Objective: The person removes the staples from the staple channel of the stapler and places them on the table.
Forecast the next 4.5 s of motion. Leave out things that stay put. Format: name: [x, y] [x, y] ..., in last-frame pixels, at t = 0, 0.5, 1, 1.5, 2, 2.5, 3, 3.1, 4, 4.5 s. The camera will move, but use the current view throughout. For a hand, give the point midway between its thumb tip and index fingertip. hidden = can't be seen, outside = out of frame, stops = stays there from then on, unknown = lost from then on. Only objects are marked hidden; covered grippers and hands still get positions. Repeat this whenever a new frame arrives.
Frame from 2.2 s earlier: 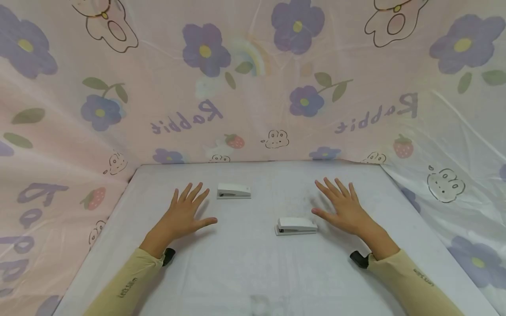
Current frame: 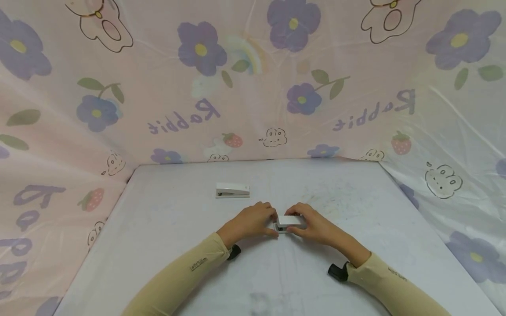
white stapler: [293, 224] [292, 222] [292, 222] [295, 222] [298, 223] [300, 224] [302, 223] stops
right hand: [289, 224] [286, 226] [286, 226] [293, 220] [308, 212] [320, 211] [328, 211] [330, 212] [336, 221] [323, 216]

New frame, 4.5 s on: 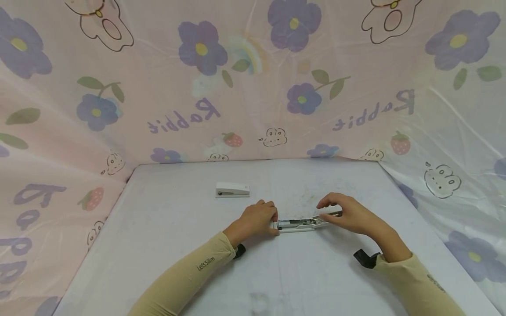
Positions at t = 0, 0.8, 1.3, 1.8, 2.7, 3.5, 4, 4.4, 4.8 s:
silver strip of staples: [285, 223] [285, 223] [285, 223] [285, 223] [286, 224] [285, 223] [292, 223] [294, 234] [295, 240]
right hand: [323, 215] [297, 226] [295, 230] [294, 230] [293, 226] [290, 224] [299, 227] [300, 236] [301, 242]

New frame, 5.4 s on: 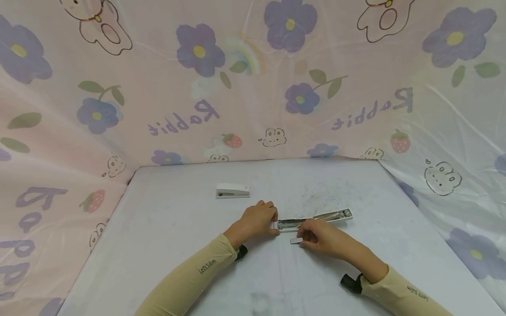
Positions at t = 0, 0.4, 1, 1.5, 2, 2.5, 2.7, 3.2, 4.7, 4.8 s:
white stapler: [301, 222] [301, 221] [315, 219] stops
left hand: [279, 231] [279, 231] [273, 228] [249, 211] [227, 192] [219, 190] [218, 191] [219, 193] stops
right hand: [302, 244] [303, 244] [299, 243] [283, 225] [263, 206] [240, 193] [235, 191] [227, 189] stops

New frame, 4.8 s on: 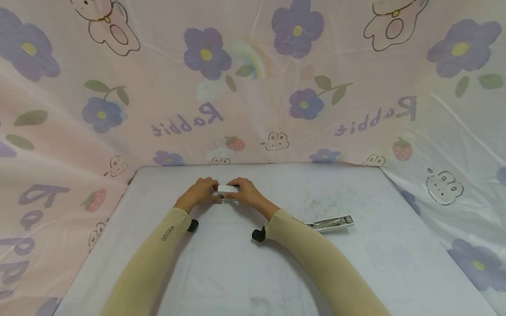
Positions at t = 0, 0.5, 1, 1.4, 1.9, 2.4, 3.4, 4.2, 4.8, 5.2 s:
white stapler: [229, 191] [229, 191] [229, 191] [231, 190] [232, 190] [235, 192] [239, 193] [243, 193] stops
right hand: [227, 191] [227, 191] [227, 191] [228, 187] [231, 186] [240, 181] [254, 181] [270, 187] [272, 189] [265, 181]

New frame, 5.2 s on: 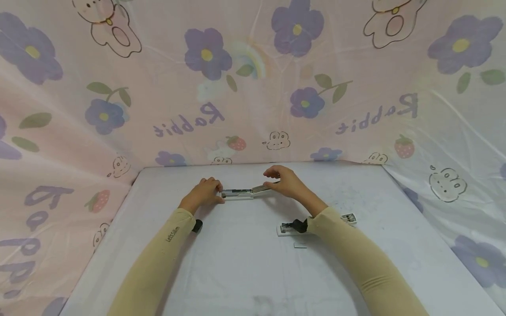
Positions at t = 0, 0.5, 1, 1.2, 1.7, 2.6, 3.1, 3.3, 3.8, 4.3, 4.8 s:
white stapler: [245, 192] [243, 192] [243, 190] [243, 190] [242, 191] [239, 188] [237, 189] [238, 188] [228, 194] [234, 192] [236, 192]
silver strip of staples: [228, 191] [228, 191] [228, 191] [228, 191] [228, 192] [227, 191] [226, 191] [227, 190] [230, 194] [231, 204] [232, 206]
right hand: [266, 181] [248, 187] [237, 194] [235, 195] [234, 195] [232, 192] [230, 190] [231, 189] [234, 193] [236, 203] [237, 206]

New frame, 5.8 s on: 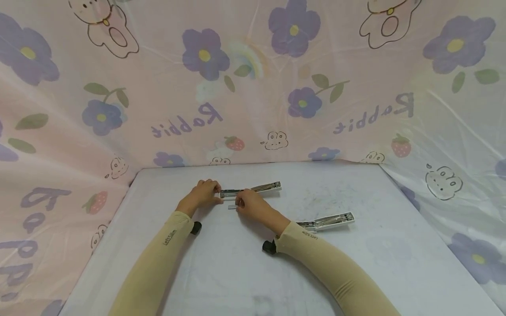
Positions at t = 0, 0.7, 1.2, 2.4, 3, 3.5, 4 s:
white stapler: [309, 226] [309, 226] [309, 226] [309, 226] [288, 226] [275, 225] [280, 224]
silver strip of staples: hidden hidden [299, 244] [297, 244] [286, 236] [278, 231] hidden
left hand: [222, 198] [209, 193] [194, 197] [253, 220] [273, 236] [267, 238] [266, 238]
right hand: [238, 208] [261, 196] [305, 191] [304, 243] [294, 232] [282, 235] [311, 227]

